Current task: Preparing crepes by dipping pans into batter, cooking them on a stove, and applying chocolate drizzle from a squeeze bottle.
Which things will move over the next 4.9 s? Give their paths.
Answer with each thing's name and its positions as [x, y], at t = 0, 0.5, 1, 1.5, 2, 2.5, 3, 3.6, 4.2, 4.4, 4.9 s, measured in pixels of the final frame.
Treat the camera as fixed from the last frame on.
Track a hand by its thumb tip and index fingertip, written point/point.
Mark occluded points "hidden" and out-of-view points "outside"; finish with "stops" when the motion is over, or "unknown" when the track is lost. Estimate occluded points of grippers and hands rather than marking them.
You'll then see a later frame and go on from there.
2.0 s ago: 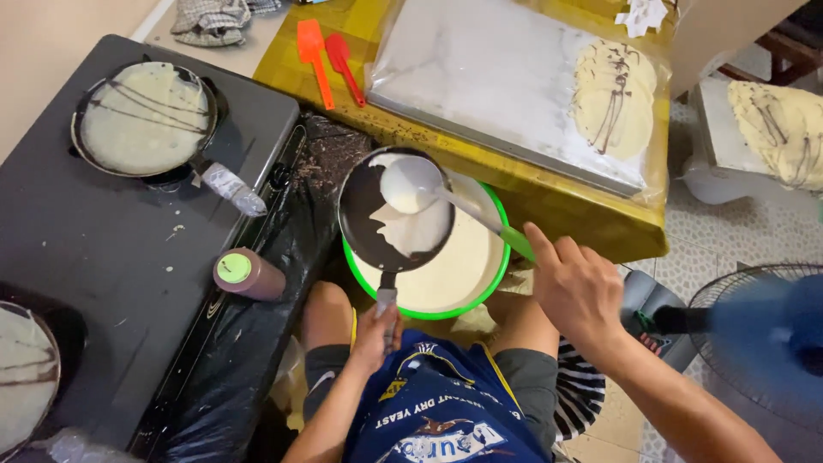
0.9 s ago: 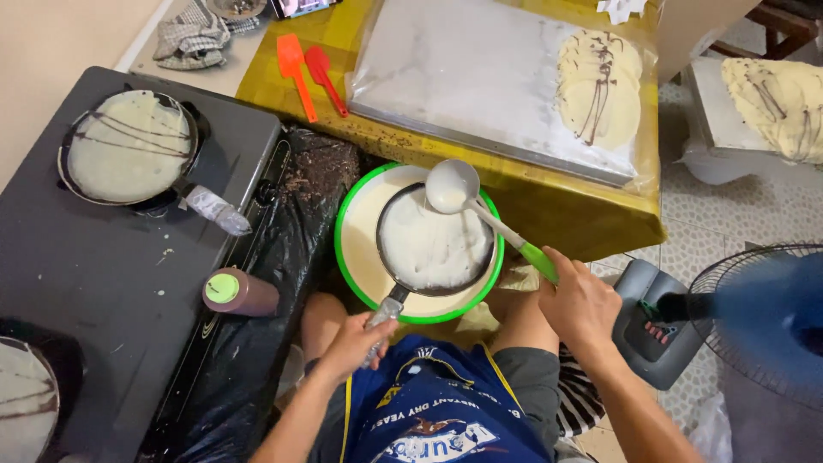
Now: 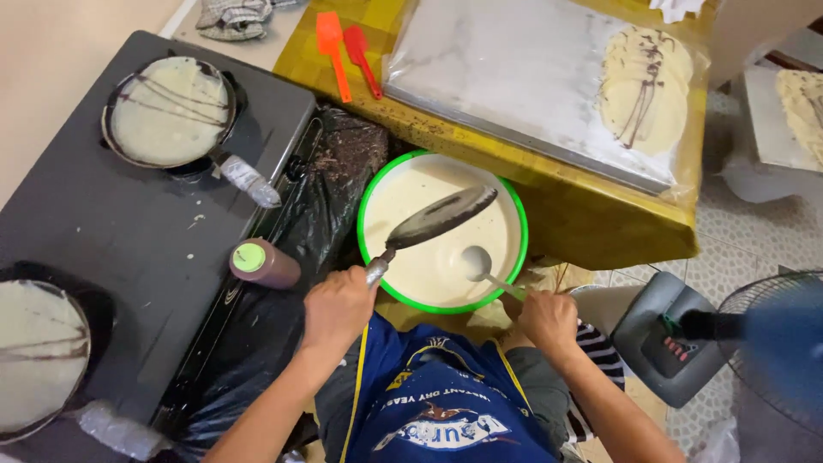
black crepe pan with wrapped handle: [441, 217] [443, 215] [436, 218] [380, 197] [43, 345] hidden hidden hidden [40, 358] stops
black crepe pan with wrapped handle: [33, 358] [33, 358] [33, 358] [4, 322] [316, 182] [609, 151] [656, 120] [623, 38] [180, 266] [168, 287] [449, 270]
ladle with green handle: [499, 282] [486, 294] [501, 305] stops
chocolate squeeze bottle with green cap: [265, 264] [265, 264] [265, 264] [265, 264] [265, 264] [265, 264] [265, 264] [265, 264] [265, 264] [281, 258] [492, 269]
left hand: [379, 278]/[355, 288] [376, 283]/[379, 284] [412, 288]/[395, 291] [340, 308]/[348, 315] [115, 400]/[142, 398] unknown
right hand: [534, 308]/[534, 316] [476, 316]/[490, 305] [228, 393]/[233, 369] [80, 406]/[86, 417] [429, 291]/[393, 266] [612, 249]/[614, 259] [657, 212]/[682, 177] [633, 152]/[653, 130] [290, 296]/[304, 245] [270, 276]/[288, 234] [478, 290]/[486, 253]

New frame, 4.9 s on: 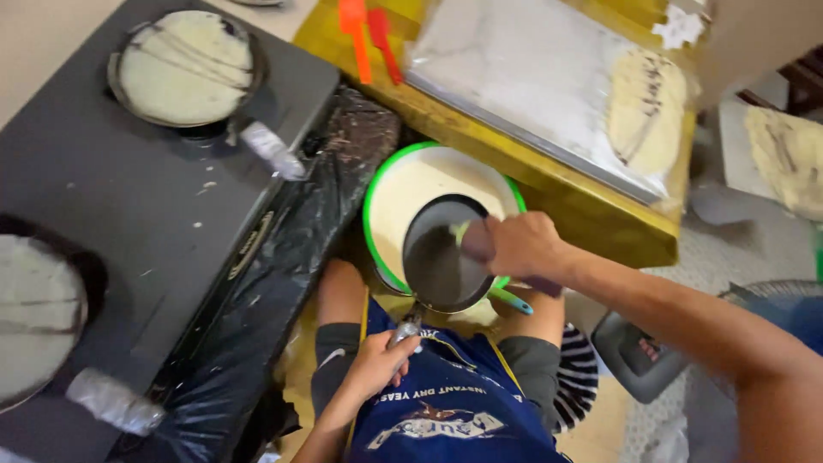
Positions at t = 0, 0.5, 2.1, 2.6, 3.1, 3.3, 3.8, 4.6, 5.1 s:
black crepe pan with wrapped handle: [450, 253] [466, 245] hidden [567, 298] [608, 335] [606, 322] [529, 279] [414, 214] [428, 207]
ladle with green handle: [507, 298] [507, 298] [507, 298] [507, 298] [507, 298] [507, 298] [507, 298] [489, 287] [538, 235]
chocolate squeeze bottle with green cap: [502, 251] [552, 305] [281, 222] stops
red silicone spatula: [383, 44] [383, 44] [404, 36] [591, 329] [626, 387] [615, 385] [407, 146] [384, 49] [384, 49]
right hand: [488, 270]/[494, 236] [522, 304]/[544, 281] [405, 63]/[417, 46] [595, 360]/[598, 352] [610, 417]/[609, 409] [606, 416]/[602, 410] [423, 183]/[421, 159] [508, 296]/[507, 303] [581, 264]/[581, 256]

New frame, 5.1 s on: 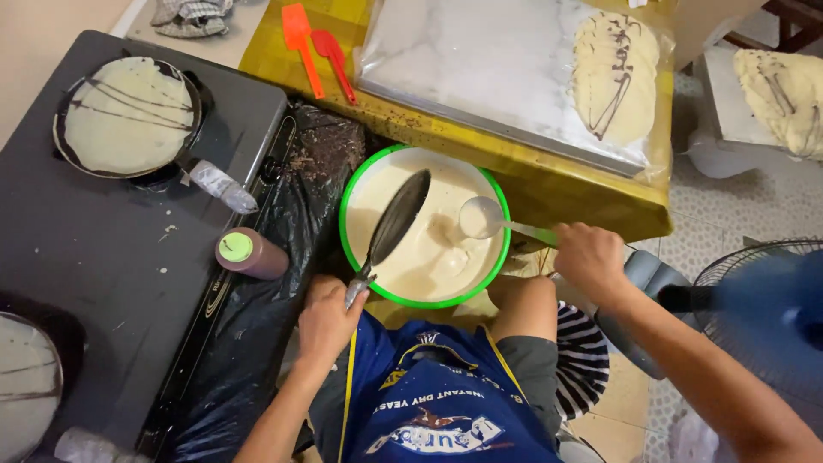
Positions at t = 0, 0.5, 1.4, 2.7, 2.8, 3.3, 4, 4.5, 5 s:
black crepe pan with wrapped handle: [399, 217] [414, 209] [428, 182] [439, 235] [417, 237] [416, 226] [385, 216] [318, 111] [125, 109]
black crepe pan with wrapped handle: [129, 117] [129, 117] [129, 117] [129, 117] [129, 117] [129, 117] [129, 117] [153, 61] [442, 125]
ladle with green handle: [517, 228] [473, 221] [470, 224] [525, 220] [517, 241] [482, 282] [490, 293] stops
left hand: [366, 290]/[344, 306] [381, 268]/[379, 292] [410, 269]/[417, 290] [394, 305]/[388, 321] [382, 304]/[364, 322] [365, 291]/[353, 306] [372, 289]/[362, 302] [346, 228]/[355, 254] [218, 162]/[237, 170]
right hand: [566, 251]/[565, 243] [541, 273]/[530, 242] [548, 279]/[531, 245] [568, 275]/[570, 250] [558, 286]/[559, 264] [509, 300]/[504, 292] [379, 200]/[375, 184] [225, 116]/[224, 137] [522, 207]/[490, 200]

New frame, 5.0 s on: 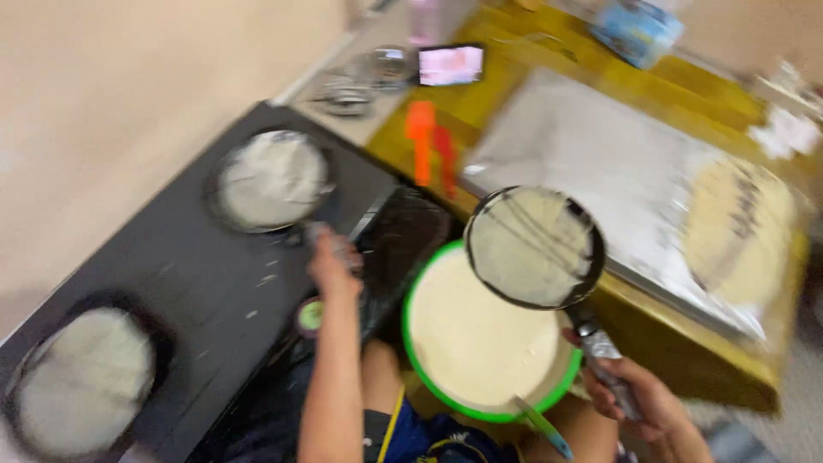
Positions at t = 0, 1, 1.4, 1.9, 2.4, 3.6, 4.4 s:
black crepe pan with wrapped handle: [534, 247] [773, 251] [547, 197] [177, 356] [406, 355] [140, 332] [454, 330]
ladle with green handle: [540, 424] [540, 424] [540, 424] [540, 424] [540, 424] hidden [539, 387]
chocolate squeeze bottle with green cap: [311, 318] [311, 318] [311, 318] [325, 319] [494, 420] [343, 333] [314, 343]
left hand: [323, 230]/[336, 240] [386, 305]/[416, 317] [552, 392]/[525, 328] outside outside outside [418, 411]/[394, 410]
right hand: [602, 364]/[567, 338] [782, 364]/[805, 330] [586, 339]/[550, 354] [307, 347]/[345, 288] [459, 434]/[482, 371] [329, 361]/[355, 311] [562, 396]/[558, 402]

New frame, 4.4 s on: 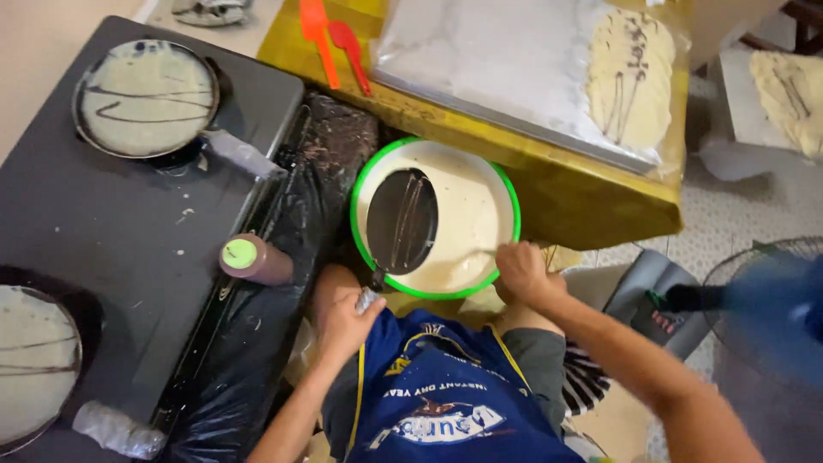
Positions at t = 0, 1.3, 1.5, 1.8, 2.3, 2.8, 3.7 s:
black crepe pan with wrapped handle: [401, 221] [408, 197] [409, 183] [455, 205] [466, 213] [427, 213] [425, 221]
ladle with green handle: [489, 255] [483, 189] [482, 201] [479, 210] [512, 207] [510, 247] [491, 283]
left hand: [385, 301]/[362, 310] [389, 280]/[394, 297] [415, 278]/[416, 290] [425, 265]/[423, 287] [421, 294]/[409, 306] [388, 286]/[365, 286] [387, 289]/[391, 286]
right hand: [510, 262]/[508, 267] [549, 237]/[542, 211] [555, 252]/[546, 224] [532, 260]/[533, 232] [553, 261]/[557, 236] [549, 277]/[548, 261] [486, 290]/[509, 287]

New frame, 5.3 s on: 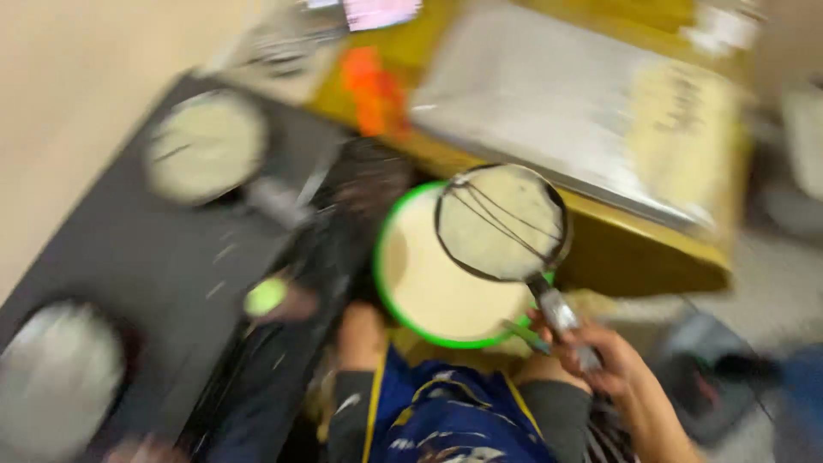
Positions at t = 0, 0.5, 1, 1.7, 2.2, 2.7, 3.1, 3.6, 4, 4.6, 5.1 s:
black crepe pan with wrapped handle: [502, 223] [683, 168] [703, 129] [175, 317] [351, 284] [503, 297] [378, 248] [406, 265] [428, 277] [435, 252] [422, 233]
black crepe pan with wrapped handle: [58, 379] hidden hidden [81, 383] stops
ladle with green handle: [522, 333] [522, 333] [522, 333] [522, 333] [522, 333] [522, 333] [522, 333] [522, 333] [517, 325] [553, 288] [505, 265]
chocolate squeeze bottle with green cap: [280, 300] [280, 300] [280, 300] [280, 300] [439, 309] [577, 351] [489, 268] [369, 287] [287, 300] stops
right hand: [563, 338]/[543, 330] [697, 256]/[718, 229] [713, 237]/[741, 203] [298, 325]/[317, 253] [400, 315]/[426, 270] [551, 349]/[569, 345] [461, 273]/[488, 245] [315, 318]/[319, 281] [544, 325]/[543, 335] [617, 314]/[607, 294] [578, 312]/[564, 280]

